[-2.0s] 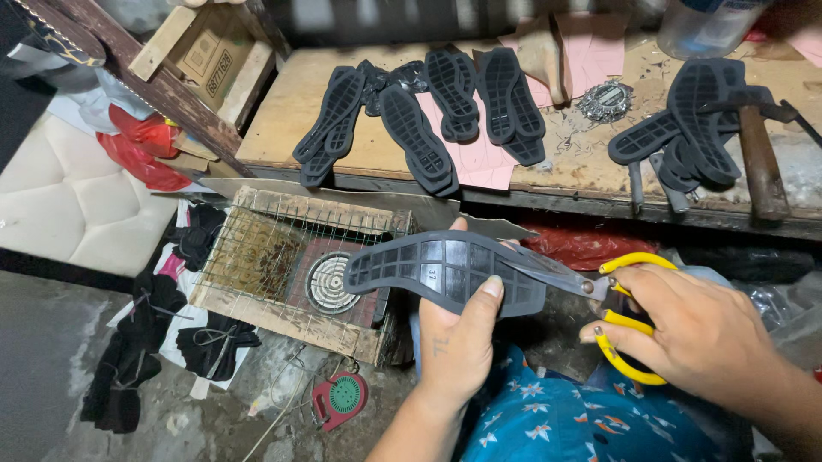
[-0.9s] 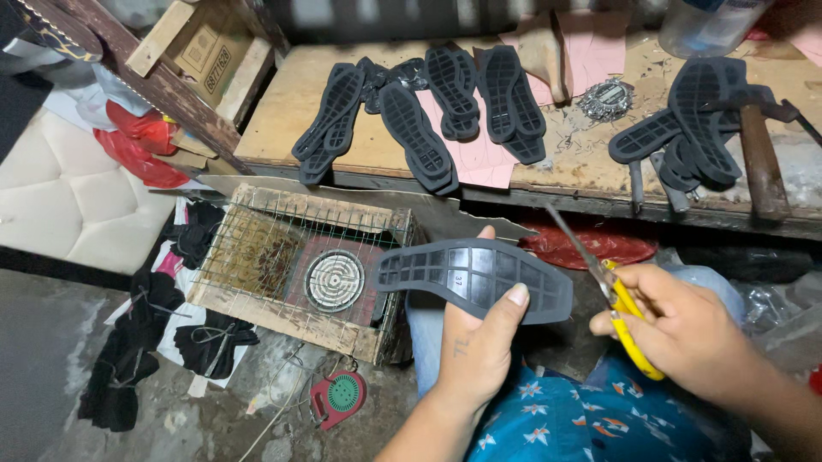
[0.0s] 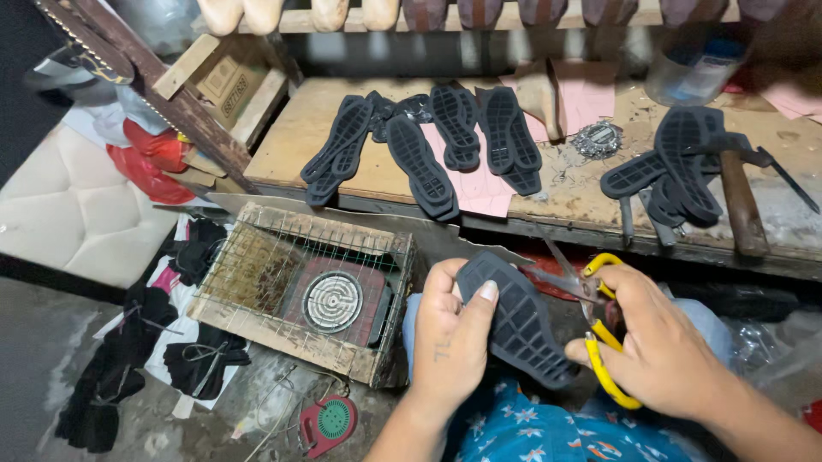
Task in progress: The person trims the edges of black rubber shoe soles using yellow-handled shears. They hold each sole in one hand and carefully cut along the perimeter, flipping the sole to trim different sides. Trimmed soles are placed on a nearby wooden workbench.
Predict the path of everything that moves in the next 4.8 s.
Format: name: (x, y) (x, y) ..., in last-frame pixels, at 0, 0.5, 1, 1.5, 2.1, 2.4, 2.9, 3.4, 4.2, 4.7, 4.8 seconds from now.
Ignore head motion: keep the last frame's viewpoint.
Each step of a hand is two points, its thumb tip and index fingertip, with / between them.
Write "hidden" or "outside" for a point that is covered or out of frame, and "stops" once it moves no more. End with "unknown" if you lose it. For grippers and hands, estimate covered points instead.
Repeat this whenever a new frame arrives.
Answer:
yellow-handled shears: (588, 298) (578, 309) (580, 311) (582, 309) (587, 312) (608, 298) (609, 304) (615, 304) (617, 310) (606, 308) (605, 309)
black rubber shoe sole: (516, 321) (511, 328) (519, 335) (526, 340) (523, 342) (509, 327) (514, 339) (514, 344) (512, 341) (528, 340) (527, 341)
left hand: (492, 286)/(488, 268) (484, 287)/(486, 254) (495, 298)/(494, 265) (509, 304)/(510, 268) (508, 304)/(509, 269) (506, 299)/(510, 280) (516, 308)/(523, 290) (519, 317)/(530, 301) (513, 319)/(518, 302) (514, 315)/(519, 267) (511, 313)/(518, 268)
right hand: (574, 349)/(600, 275) (564, 360)/(598, 297) (569, 359)/(597, 305) (577, 357)/(598, 296) (582, 363)/(611, 313) (602, 352)/(628, 288) (611, 355)/(636, 295) (622, 354)/(641, 287) (625, 358)/(648, 302) (606, 355)/(634, 299) (610, 358)/(635, 304)

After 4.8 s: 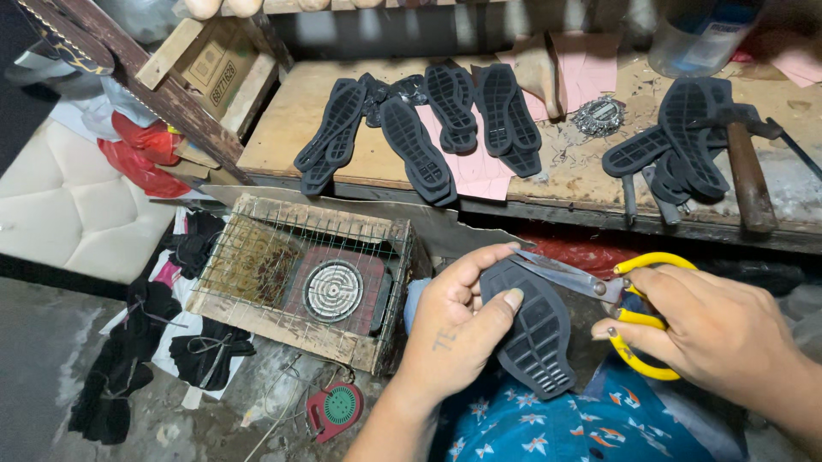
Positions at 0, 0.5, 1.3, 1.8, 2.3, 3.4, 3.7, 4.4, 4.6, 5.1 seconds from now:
yellow-handled shears: (609, 291) (618, 292) (594, 298) (597, 300) (601, 299) (603, 296) (600, 298) (607, 295) (597, 304) (612, 292)
black rubber shoe sole: (529, 326) (522, 329) (408, 278) (426, 278) (433, 278) (440, 279) (444, 281) (449, 275) (452, 275) (486, 286)
left hand: (512, 299)/(518, 252) (509, 302)/(512, 260) (478, 282)/(465, 237) (477, 285)/(463, 237) (476, 284)/(468, 238) (493, 290)/(489, 247) (497, 294)/(497, 252) (484, 283)/(472, 237) (484, 283)/(474, 239) (535, 315)/(525, 252)
right hand: (614, 340)/(640, 285) (615, 343)/(641, 290) (589, 349)/(618, 299) (588, 348)/(620, 300) (595, 346)/(621, 294) (604, 345)/(624, 286) (599, 344)/(621, 291) (599, 349)/(621, 281) (586, 352)/(614, 290) (596, 343)/(588, 296)

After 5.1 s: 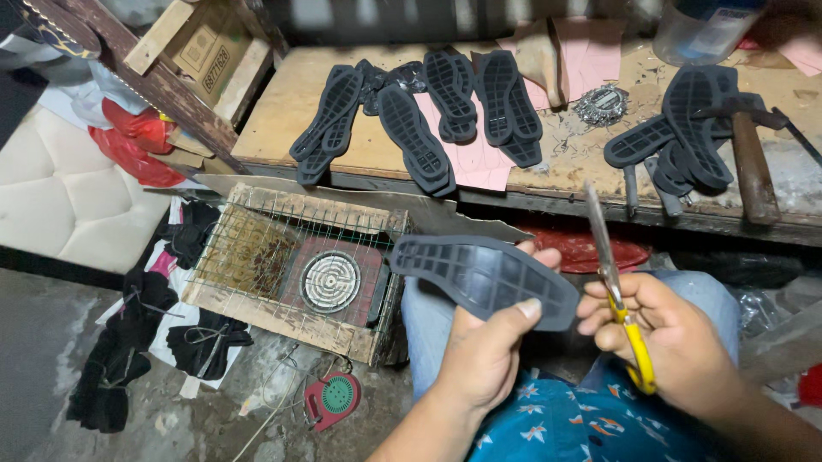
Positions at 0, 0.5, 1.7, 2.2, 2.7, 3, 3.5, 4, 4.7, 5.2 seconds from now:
yellow-handled shears: (611, 285) (564, 296) (578, 301) (691, 161) (563, 315) (568, 322) (573, 315) (573, 316) (575, 297) (577, 301)
black rubber shoe sole: (484, 278) (489, 261) (508, 259) (525, 223) (457, 213) (446, 205) (444, 205) (472, 257) (469, 262) (486, 283)
left hand: (534, 308)/(524, 244) (417, 226)/(465, 199) (440, 222)/(485, 193) (501, 248)/(524, 208) (469, 244)/(478, 220) (473, 251)/(482, 227) (480, 262)/(483, 239) (416, 219)/(421, 193) (446, 244)/(448, 228) (452, 258)/(457, 240)
right hand: (594, 336)/(587, 288) (543, 323)/(545, 301) (557, 327)/(562, 303) (653, 179)/(677, 151) (584, 360)/(544, 325) (581, 364)/(554, 333) (578, 356)/(560, 324) (551, 339)/(560, 304) (565, 345)/(567, 286) (577, 348)/(589, 306)

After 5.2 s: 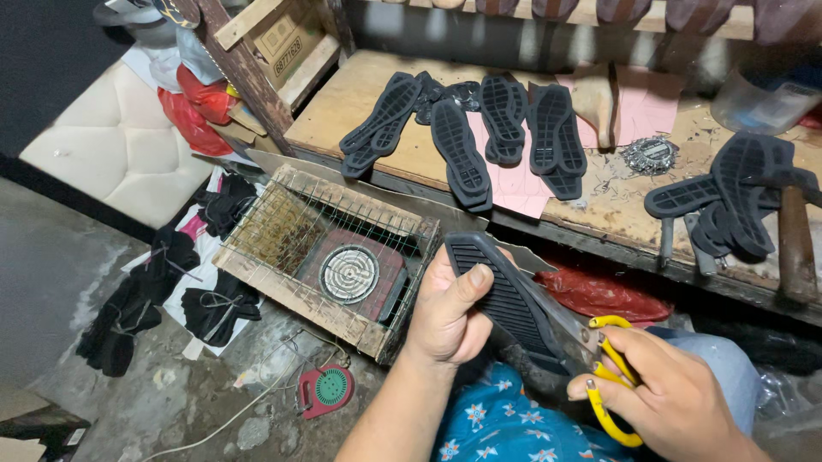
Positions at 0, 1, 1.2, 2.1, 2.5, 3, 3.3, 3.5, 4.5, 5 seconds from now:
yellow-handled shears: (591, 341) (595, 344) (588, 341) (607, 333) (584, 350) (588, 353) (588, 350) (591, 353) (651, 363) (655, 366)
black rubber shoe sole: (510, 302) (516, 313) (520, 317) (510, 325) (512, 309) (515, 309) (521, 314) (521, 315) (541, 329) (542, 329)
left hand: (482, 271)/(489, 256) (497, 287)/(504, 273) (503, 291)/(509, 272) (458, 264)/(474, 255) (473, 265)/(483, 252) (476, 270)/(487, 254) (490, 275)/(495, 260) (489, 275)/(497, 260) (541, 334)/(553, 319) (540, 335)/(548, 322)
right hand: (583, 388)/(603, 349) (586, 389)/(605, 338) (578, 387)/(595, 332) (590, 388)/(595, 333) (570, 395)/(588, 348) (592, 395)/(598, 346) (594, 394)/(596, 344) (580, 399)/(597, 347) (653, 430)/(668, 359) (666, 422)/(670, 360)

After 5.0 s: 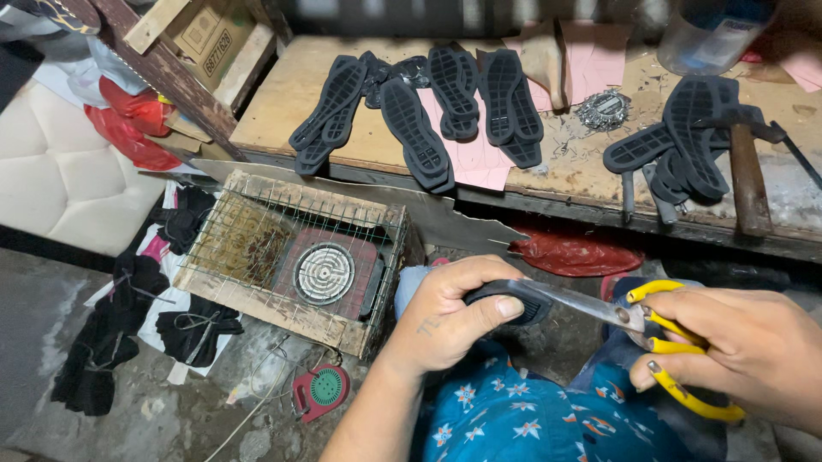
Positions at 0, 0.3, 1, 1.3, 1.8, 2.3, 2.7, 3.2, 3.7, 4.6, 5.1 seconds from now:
yellow-handled shears: (631, 318) (627, 314) (630, 278) (682, 275) (626, 317) (626, 331) (618, 322) (619, 320) (610, 310) (614, 311) (612, 318)
black rubber shoe sole: (516, 303) (515, 302) (559, 321) (555, 293) (454, 253) (460, 251) (475, 264) (500, 278) (487, 278) (502, 302) (498, 304)
left hand: (515, 310)/(522, 295) (523, 314)/(531, 295) (556, 319)/(516, 275) (506, 287)/(545, 302) (445, 256)/(444, 238) (453, 258)/(452, 239) (489, 282)/(496, 274) (462, 258)/(463, 219) (500, 280)/(488, 257) (512, 315)/(514, 297) (511, 316)/(514, 304)
right hand: (647, 370)/(644, 310) (638, 376)/(641, 300) (593, 318)/(600, 282) (610, 316)/(627, 281) (619, 378)/(639, 303) (629, 394)/(637, 346) (623, 376)/(632, 314) (627, 371)/(632, 320) (596, 358)/(617, 309) (627, 371)/(634, 289) (628, 368)/(629, 308)

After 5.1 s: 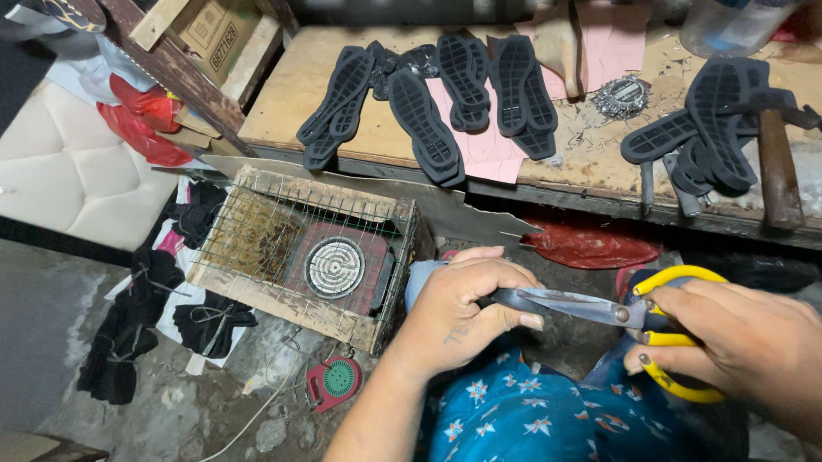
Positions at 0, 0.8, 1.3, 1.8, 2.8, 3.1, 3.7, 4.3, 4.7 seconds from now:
yellow-handled shears: (629, 314) (629, 272) (594, 176) (594, 168) (596, 169) (602, 168) (609, 175) stops
black rubber shoe sole: (511, 303) (499, 273) (490, 148) (474, 56) (465, 78) stops
black rubber shoe sole: (331, 128) (331, 128) (331, 128) (331, 128) (331, 128) (331, 128) (339, 113) (329, 100) (321, 108)
black rubber shoe sole: (337, 94) (337, 94) (337, 94) (337, 94) (337, 94) (337, 94) (342, 85) (348, 87) (358, 89)
left hand: (524, 316)/(527, 302) (510, 261)/(505, 234) (466, 166)/(449, 152) (491, 73)/(477, 63) (479, 160)/(456, 122) (478, 156)/(449, 117) (328, 108)/(309, 89) (354, 96)/(319, 91) (369, 113)/(334, 93)
right hand: (646, 366)/(648, 304) (616, 307)/(634, 270) (590, 192)/(612, 167) (593, 189)/(612, 156) (591, 187)/(617, 158) (592, 187)/(620, 158) (602, 193)/(630, 168) stops

